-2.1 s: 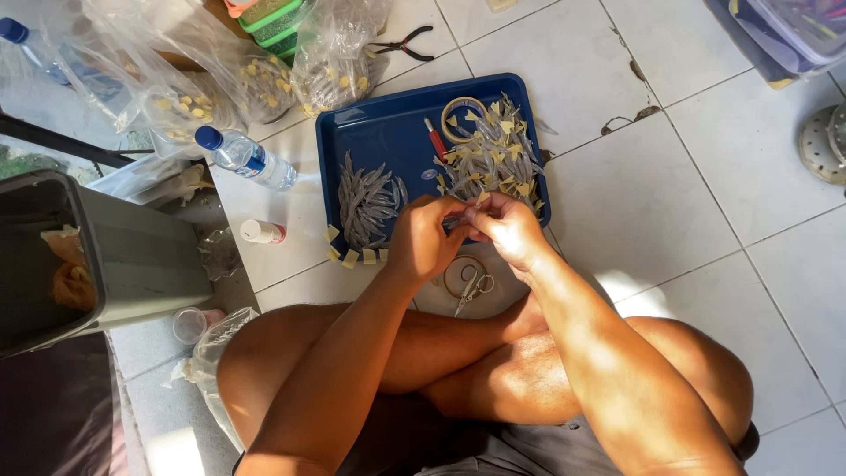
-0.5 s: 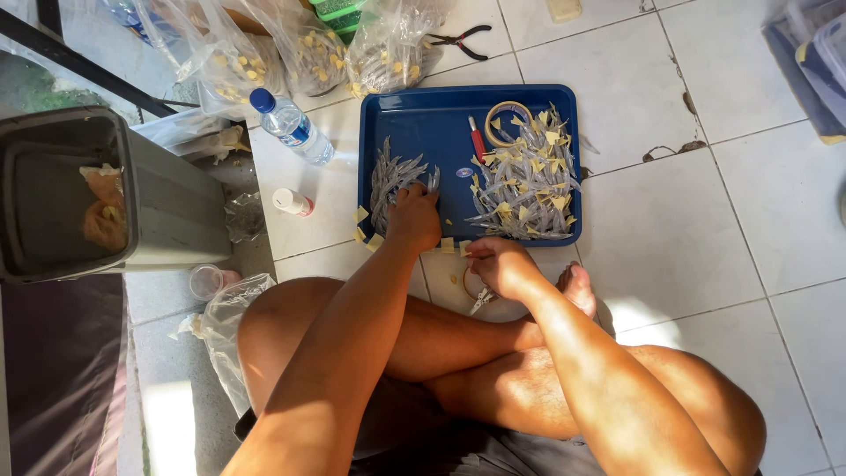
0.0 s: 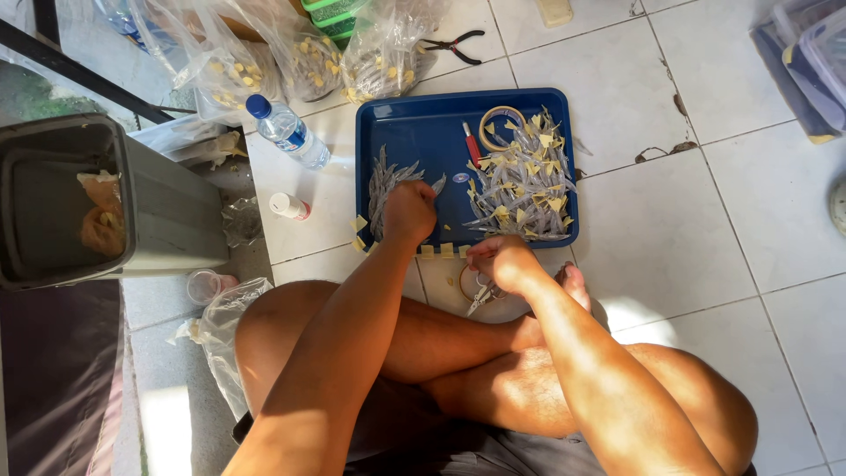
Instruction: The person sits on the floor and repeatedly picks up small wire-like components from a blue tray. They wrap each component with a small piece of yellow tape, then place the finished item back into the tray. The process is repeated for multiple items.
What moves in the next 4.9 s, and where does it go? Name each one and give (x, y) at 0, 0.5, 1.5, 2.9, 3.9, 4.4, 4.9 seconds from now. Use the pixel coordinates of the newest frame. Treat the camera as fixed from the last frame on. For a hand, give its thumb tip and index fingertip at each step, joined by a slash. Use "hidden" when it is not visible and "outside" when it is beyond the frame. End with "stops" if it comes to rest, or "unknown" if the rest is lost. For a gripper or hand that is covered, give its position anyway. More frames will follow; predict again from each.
slender gray component: (426, 193) (431, 172) (484, 202) (491, 203) (500, 206) (496, 207) (493, 210)
small yellow tape piece: (464, 250) (468, 244) (498, 206) (512, 208) stops
left hand: (426, 196)/(434, 195) (423, 179)/(428, 166) (499, 201)/(503, 200) (490, 201)/(502, 191) (504, 199)/(510, 197) (505, 200)/(507, 204) (503, 201)/(507, 204)
right hand: (470, 262)/(467, 257) (474, 247)/(471, 247) (498, 210)/(501, 192) (513, 199)/(517, 192) stops

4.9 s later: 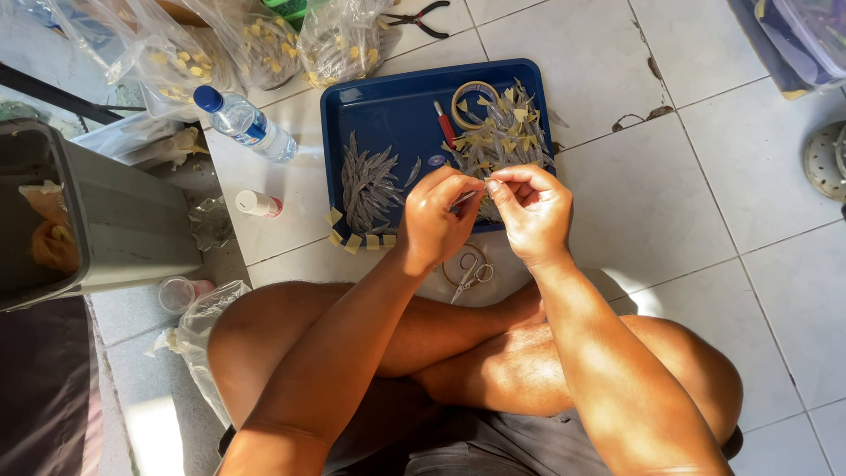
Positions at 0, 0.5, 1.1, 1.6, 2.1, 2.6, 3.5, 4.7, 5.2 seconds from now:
small yellow tape piece: (490, 188) (491, 187) (494, 183) (496, 189) (495, 180) (487, 170) (488, 168) (495, 175) (495, 176)
right hand: (492, 178)/(497, 172) (492, 180)/(497, 174) (491, 183)/(503, 163) (489, 181)/(500, 169) (515, 169)/(519, 161) (489, 183)/(497, 161) (494, 181)/(496, 184) (502, 181)/(503, 181) (504, 178)/(507, 183)

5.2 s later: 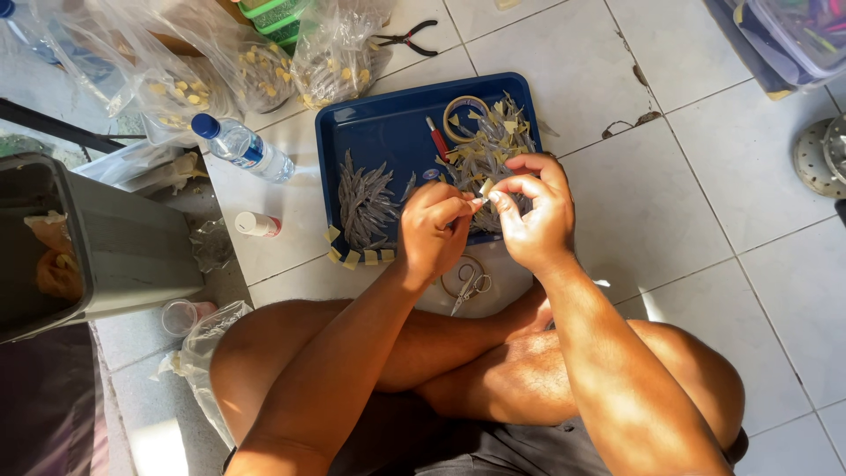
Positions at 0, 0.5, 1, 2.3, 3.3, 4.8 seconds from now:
small yellow tape piece: (485, 189) (478, 181) (486, 187) (488, 213) (486, 215) (484, 191)
left hand: (477, 197)/(473, 216) (465, 193)/(464, 199) (474, 195)/(469, 210) (458, 185)/(476, 205) (473, 198)/(479, 203) (466, 193)/(472, 193)
right hand: (494, 190)/(497, 195) (510, 176)/(498, 178) (491, 195)/(492, 200) (493, 205)/(489, 205) (497, 212)/(492, 217) (482, 192)/(481, 192)

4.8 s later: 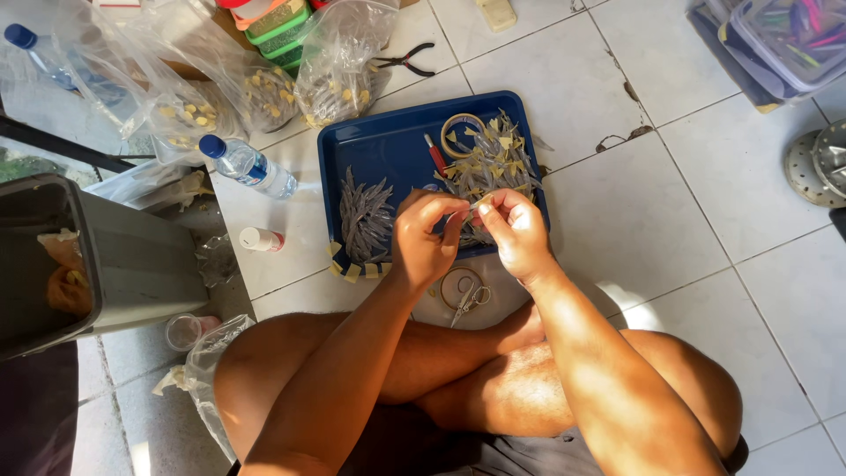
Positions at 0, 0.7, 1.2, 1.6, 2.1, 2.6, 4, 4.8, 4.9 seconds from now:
slender gray component: (471, 209) (517, 204) hidden hidden hidden hidden hidden hidden hidden
slender gray component: (407, 200) (407, 200) (406, 201) (405, 199) (411, 202) (421, 191) (460, 200) stops
small yellow tape piece: hidden (422, 264) (422, 264) (423, 263) (436, 250) (450, 234) (487, 205) stops
left hand: (462, 208)/(468, 207) (366, 175)/(368, 170) (400, 207)/(402, 202) (413, 228)/(409, 210) (410, 214)/(416, 211) (412, 195)/(423, 187) (469, 201)/(471, 195) stops
right hand: (479, 206)/(478, 206) (516, 204)/(512, 201) (433, 275)/(424, 256) (433, 275)/(421, 264) (442, 281)/(427, 267) (456, 230)/(447, 223) (488, 194)/(501, 179) stops

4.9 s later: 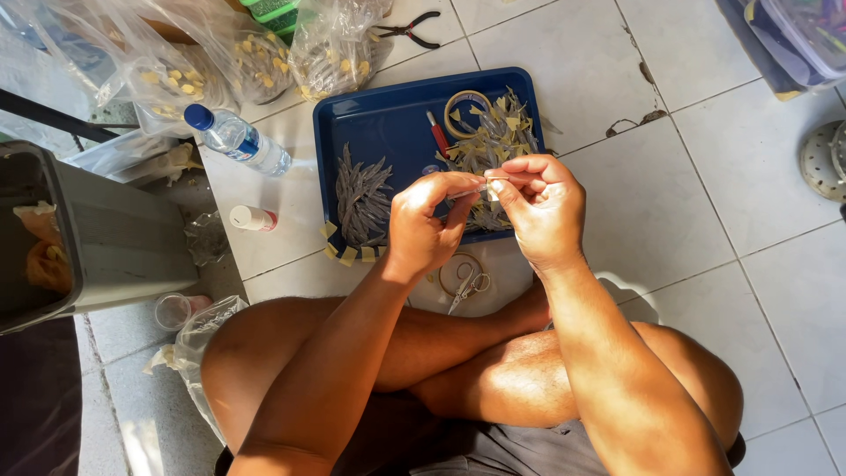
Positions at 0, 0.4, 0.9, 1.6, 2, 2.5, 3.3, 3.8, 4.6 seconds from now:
small yellow tape piece: (493, 190) (494, 185) (494, 177) (485, 178) (482, 177) (484, 183) (481, 177) (485, 178) (488, 179)
left hand: (479, 187)/(480, 186) (482, 192)/(483, 191) (476, 191)/(476, 190) (466, 184)/(466, 178) (463, 183)/(459, 178) (486, 202)/(482, 186) (470, 191)/(473, 181) (485, 199)/(482, 184) (487, 201)/(481, 185)
right hand: (493, 179)/(508, 165) (491, 180)/(508, 165) (488, 182)/(504, 166) (493, 184)/(502, 166) (482, 194)/(491, 160) (479, 190)/(487, 187) (492, 188)/(491, 189) (503, 179)/(497, 193) (501, 184)/(504, 185)

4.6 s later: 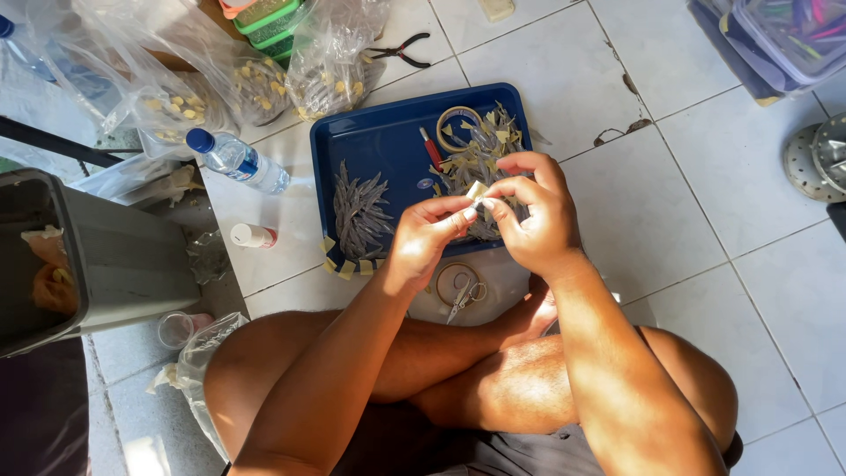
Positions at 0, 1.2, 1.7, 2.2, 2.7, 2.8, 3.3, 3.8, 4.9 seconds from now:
small yellow tape piece: (477, 190) (483, 194) (484, 197) (476, 193) (487, 198) (491, 202) (488, 218) (483, 223) (485, 208)
left hand: (478, 211)/(472, 197) (488, 214)/(480, 197) (492, 218)/(484, 200) (478, 213)/(472, 197) (479, 208)/(479, 201) (482, 209)/(484, 207) (473, 203)/(476, 214) (465, 199)/(474, 212) (462, 204)/(474, 206)
right hand: (489, 195)/(492, 196) (496, 196)/(497, 200) (495, 194)/(500, 200) (486, 193)/(491, 191) (493, 191)/(484, 191) (488, 204)/(486, 196) (497, 213)/(491, 208) (490, 210)/(489, 216) (492, 205)/(492, 190)

